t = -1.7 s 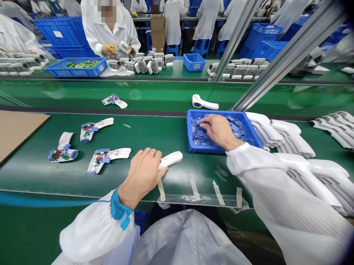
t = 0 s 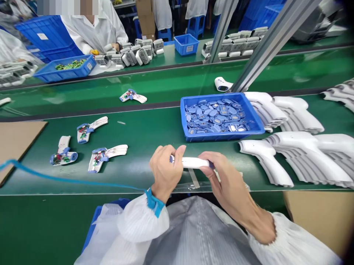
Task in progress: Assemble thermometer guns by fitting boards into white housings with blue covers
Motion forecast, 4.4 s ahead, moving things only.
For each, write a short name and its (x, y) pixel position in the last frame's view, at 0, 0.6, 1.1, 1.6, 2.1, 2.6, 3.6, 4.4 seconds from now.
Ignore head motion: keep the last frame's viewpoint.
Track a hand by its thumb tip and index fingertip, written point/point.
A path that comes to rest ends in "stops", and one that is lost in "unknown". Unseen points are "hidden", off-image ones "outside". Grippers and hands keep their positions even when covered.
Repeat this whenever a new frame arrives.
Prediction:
white thermometer gun: (189, 162) (169, 171) (133, 110) (141, 69) stops
thermometer half with circuit board: (133, 96) (133, 96) (133, 96) (161, 88) (190, 155) (188, 159) (191, 165) hidden
white housing shell: (263, 153) (263, 153) (263, 153) (263, 153) (263, 153) (263, 153) (193, 168) hidden
left hand: (183, 147)/(177, 162) (161, 140)/(162, 158) (125, 106)/(125, 121) (165, 85)/(159, 88) (200, 162)/(191, 154) (181, 152)/(180, 157) (196, 168)/(190, 163) (184, 171)/(180, 164)
right hand: (202, 167)/(197, 160) (172, 172)/(174, 172) (192, 122)/(187, 111) (219, 149)/(214, 147) (193, 152)/(191, 153) (236, 163)/(239, 159) (197, 172)/(196, 159) (168, 143)/(179, 163)

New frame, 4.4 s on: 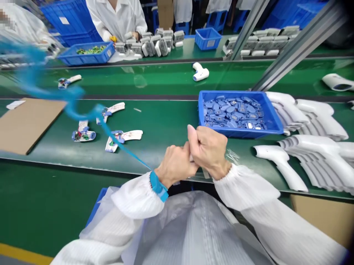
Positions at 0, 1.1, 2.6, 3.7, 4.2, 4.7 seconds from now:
thermometer half with circuit board: hidden (177, 146) (201, 141) (180, 154) (157, 73) (157, 73)
thermometer half with circuit board: (69, 81) (69, 81) (69, 81) (69, 81) (129, 64) (152, 80)
white housing shell: hidden (177, 143) (202, 139) (182, 156) (157, 72) (157, 72)
left hand: (198, 160)/(194, 153) (169, 150)/(170, 146) (208, 141)/(205, 140) (178, 133)/(173, 144) (134, 65)/(131, 73) unknown
right hand: (191, 129)/(198, 149) (211, 111)/(210, 112) (214, 135)/(207, 131) (186, 159)/(186, 159) unknown

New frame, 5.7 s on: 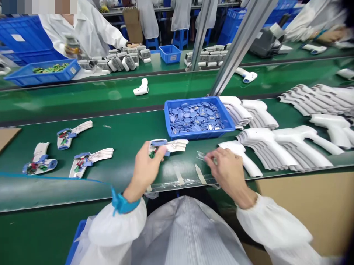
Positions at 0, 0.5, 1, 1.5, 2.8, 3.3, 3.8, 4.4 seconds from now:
thermometer half with circuit board: (166, 147) (163, 151) (161, 156) (152, 168) (125, 139) (146, 138) (157, 149) (151, 165)
white housing shell: (239, 151) (237, 152) (171, 161) (161, 171) (130, 143) (154, 143) (163, 152) (154, 167)
small blue cover: hidden hidden hidden hidden hidden (167, 138) (186, 149) (180, 172)
left hand: (167, 147)/(164, 148) (170, 153)/(171, 150) (174, 160)/(174, 157) (174, 172)/(176, 171) (144, 147)/(140, 144) (160, 150)/(161, 146) (163, 145)/(162, 151) (137, 146)/(144, 161)
right hand: (205, 155)/(207, 160) (235, 161)/(245, 157) (177, 163)/(180, 152) (154, 149)/(166, 162) (173, 119)/(170, 120) (166, 141)/(159, 135) (178, 150)/(176, 145) (172, 159)/(172, 172)

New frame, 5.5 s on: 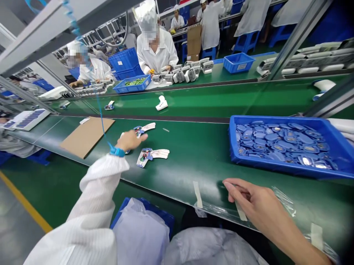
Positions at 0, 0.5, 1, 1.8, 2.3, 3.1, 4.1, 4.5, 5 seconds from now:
thermometer half with circuit board: (152, 155) (207, 190) (248, 194) (253, 187) (244, 185) (243, 194) (249, 196) (235, 191) (231, 197)
white housing shell: outside outside outside (327, 201) (261, 195) (238, 198) (245, 201) (235, 198) (230, 202)
left hand: (149, 134)/(139, 137) (207, 181)/(197, 171) (249, 196)/(243, 193) (254, 185)/(249, 181) (258, 197)/(247, 187) (247, 214)/(242, 192) (252, 215)/(235, 201) (244, 203)/(235, 192) (236, 206)/(225, 194)
right hand: (225, 185)/(222, 188) (215, 194)/(218, 182) (277, 204)/(266, 205) unknown

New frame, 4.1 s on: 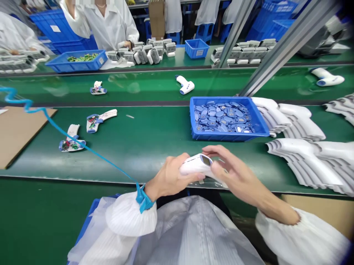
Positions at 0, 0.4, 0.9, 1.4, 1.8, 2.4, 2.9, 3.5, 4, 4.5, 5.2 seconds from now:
thermometer half with circuit board: (202, 163) (189, 164) (187, 169) (172, 140) (189, 126) (200, 138) (198, 158) (185, 155) (172, 114) (157, 61) (157, 61)
thermometer half with circuit board: (98, 89) (98, 89) (98, 89) (98, 89) (98, 89) (98, 89) (98, 89) (98, 89) (98, 89) (180, 49) (203, 153)
white housing shell: (197, 167) (190, 166) (187, 172) (173, 143) (190, 131) (201, 138) (201, 159) (188, 158) (174, 113) (157, 59) (157, 59)
small blue cover: hidden hidden hidden hidden (203, 130) (208, 153) (213, 172) hidden hidden hidden hidden
left hand: (205, 178)/(193, 170) (200, 170)/(194, 163) (194, 174)/(186, 167) (167, 151)/(165, 146) (191, 143)/(188, 137) (196, 147)/(196, 144) (187, 140)/(180, 156) (178, 135)/(174, 149) unknown
right hand: (202, 163)/(201, 165) (191, 139)/(197, 159) (191, 136)/(195, 155) (205, 118)/(198, 117) (201, 127)/(196, 125) (203, 143)/(197, 139) (200, 166)/(200, 167) (184, 164)/(184, 167) (225, 167)/(221, 155) (231, 141)/(225, 136) (217, 155)/(210, 161)

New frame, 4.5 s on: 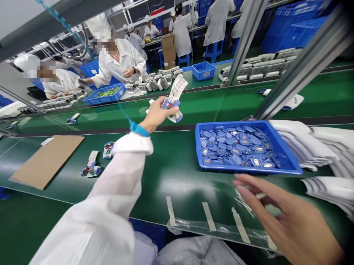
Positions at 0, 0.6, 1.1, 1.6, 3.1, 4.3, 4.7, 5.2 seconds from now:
thermometer half with circuit board: (174, 99) (205, 206) (199, 192) (207, 203) (194, 197) (189, 181) (201, 193) (198, 201)
white housing shell: (335, 184) (335, 184) outside (287, 209) (189, 201) (192, 182) (203, 193) (199, 202)
small blue cover: hidden hidden hidden hidden hidden (199, 172) (209, 188) (221, 207)
left hand: (180, 111)/(176, 106) (196, 197)/(206, 198) (200, 190)/(194, 185) (199, 183)/(210, 189) (194, 207)/(183, 202) (199, 187)/(196, 177) (204, 197)/(201, 189) (200, 197)/(196, 191)
right hand: (242, 191)/(236, 179) (219, 215)/(214, 216) outside (307, 229)/(313, 214) (201, 162)/(205, 177) (195, 182)/(191, 169) (209, 194)/(204, 189) (210, 203)/(210, 198)

